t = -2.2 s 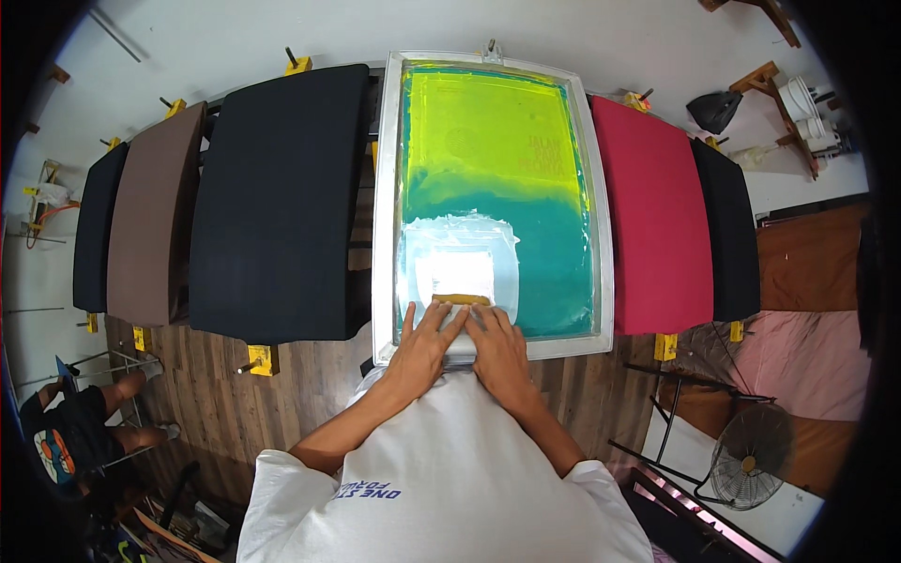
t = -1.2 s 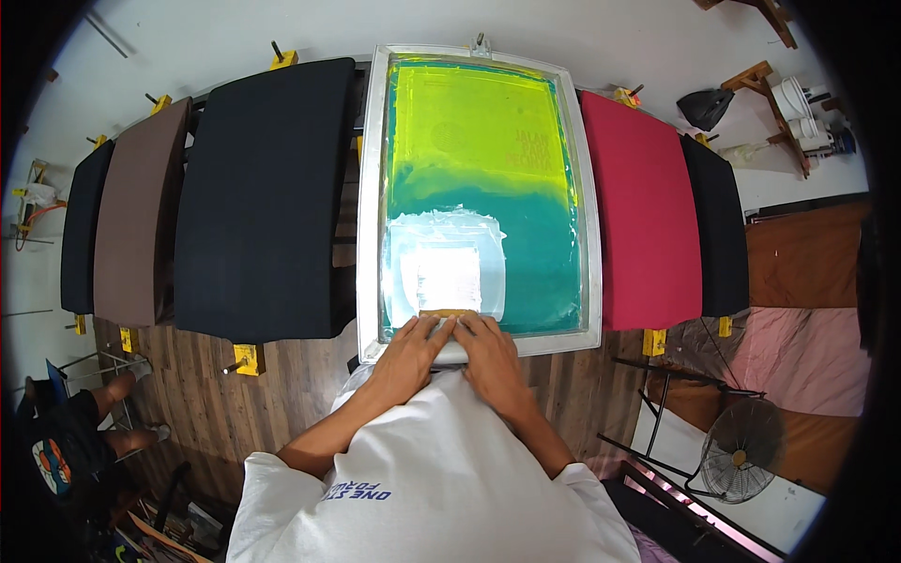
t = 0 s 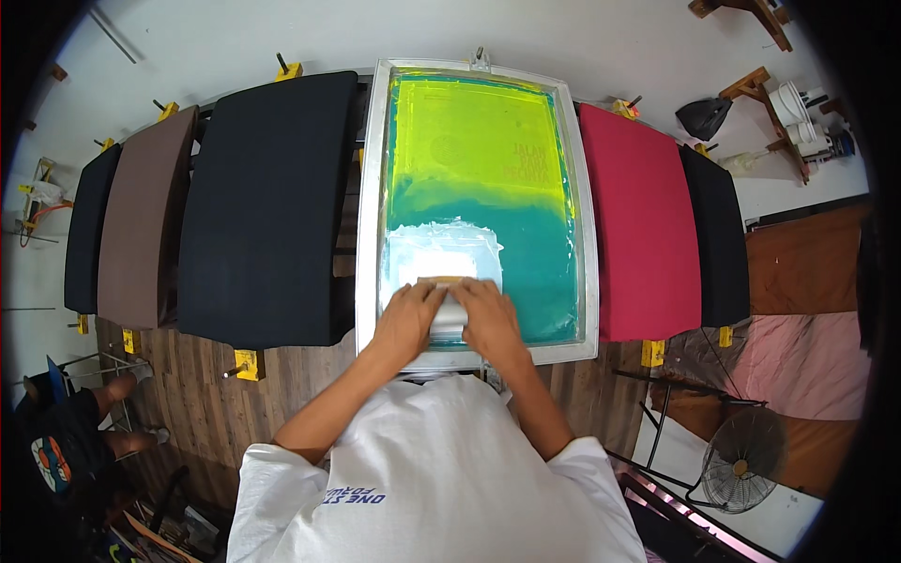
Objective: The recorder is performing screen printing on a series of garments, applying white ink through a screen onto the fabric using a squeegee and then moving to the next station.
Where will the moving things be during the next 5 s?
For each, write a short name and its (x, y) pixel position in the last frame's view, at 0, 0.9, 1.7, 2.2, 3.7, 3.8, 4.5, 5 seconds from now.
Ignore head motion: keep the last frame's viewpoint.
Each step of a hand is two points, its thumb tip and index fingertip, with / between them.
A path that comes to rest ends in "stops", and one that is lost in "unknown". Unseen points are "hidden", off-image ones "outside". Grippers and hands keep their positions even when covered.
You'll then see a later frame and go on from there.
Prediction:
left hand: (419, 319)/(442, 288) (420, 316)/(438, 290) (427, 338)/(445, 308) (431, 305)/(448, 276) (422, 324)/(442, 291) (420, 321)/(441, 288) (420, 334)/(442, 298) (415, 339)/(441, 304)
right hand: (473, 321)/(455, 291) (472, 317)/(454, 288) (475, 343)/(459, 309) (480, 303)/(461, 276) (474, 320)/(454, 290) (471, 317)/(453, 286) (470, 328)/(453, 297) (470, 333)/(453, 303)

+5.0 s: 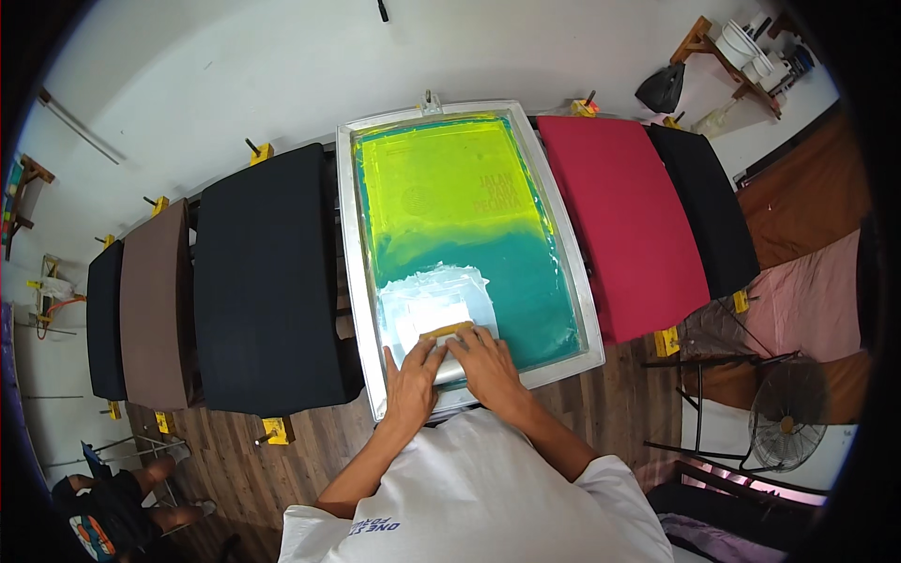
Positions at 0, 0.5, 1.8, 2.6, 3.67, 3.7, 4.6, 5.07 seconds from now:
squeegee with metal handle and yellow blade: (449, 350) (450, 362) (456, 378) (457, 377) (457, 380) (458, 381) (442, 311) (451, 344)
left hand: (424, 383)/(441, 346) (426, 388)/(443, 355) (431, 409)/(449, 372) (439, 404)/(451, 371) (442, 404)/(451, 372) (443, 406)/(452, 373) (418, 327)/(436, 301) (428, 365)/(443, 335)
right hand: (474, 367)/(452, 343) (470, 370)/(455, 350) (480, 394)/(458, 367) (488, 398)/(463, 369) (485, 395)/(462, 371) (487, 397)/(463, 371) (466, 317)/(446, 300) (475, 356)/(457, 332)

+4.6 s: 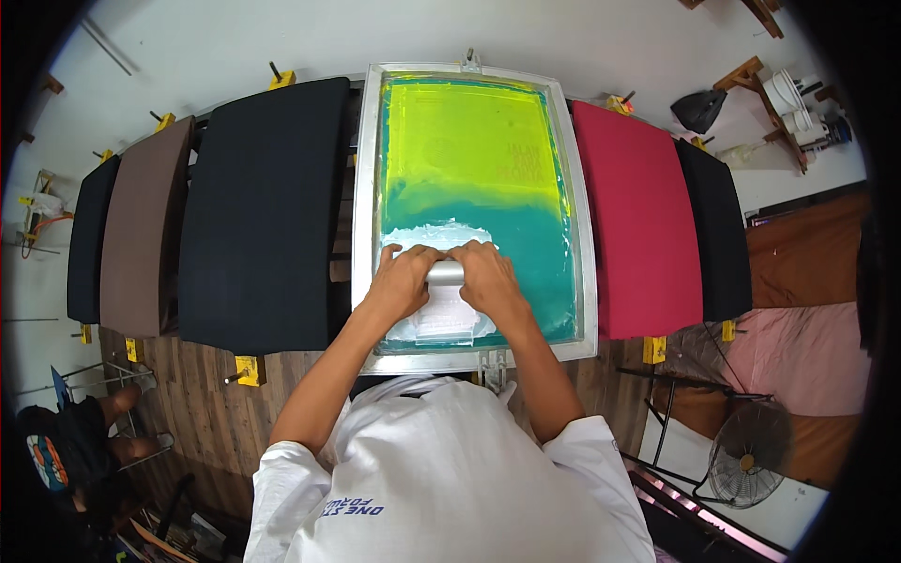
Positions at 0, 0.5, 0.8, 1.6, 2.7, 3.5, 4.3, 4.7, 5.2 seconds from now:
squeegee with metal handle and yellow blade: (445, 270) (448, 306) (451, 344) (451, 321) (445, 299) (445, 332) (441, 277) (446, 302) (452, 332)
left hand: (418, 282)/(441, 258) (420, 324)/(441, 295) (424, 363)/(444, 332) (423, 334)/(443, 303) (421, 309)/(435, 289) (416, 350)/(438, 316) (414, 283)/(434, 265) (416, 311)/(436, 290) (421, 341)/(442, 319)
right hand: (468, 281)/(451, 260) (470, 323)/(456, 295) (474, 363)/(459, 329) (477, 331)/(456, 302) (466, 309)/(450, 282) (471, 344)/(452, 314) (463, 286)/(451, 264) (463, 314)/(454, 287) (472, 343)/(460, 318)

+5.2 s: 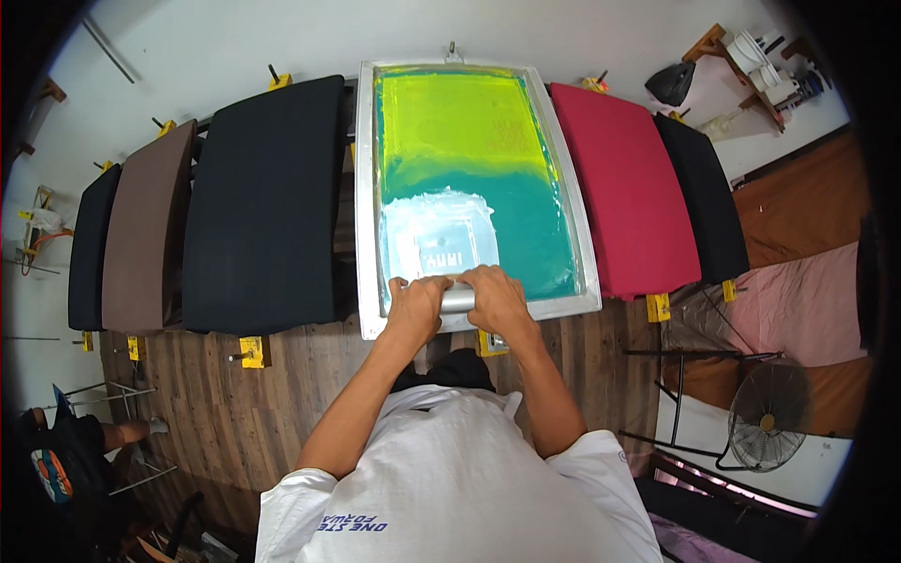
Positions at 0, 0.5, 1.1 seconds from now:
squeegee with metal handle and yellow blade: (456, 296) (441, 260) (443, 281)
left hand: (427, 307)/(445, 284) (416, 273)/(446, 243) (413, 285)/(437, 264)
right hand: (477, 305)/(463, 283) (467, 271)/(460, 250) (468, 288)/(447, 264)

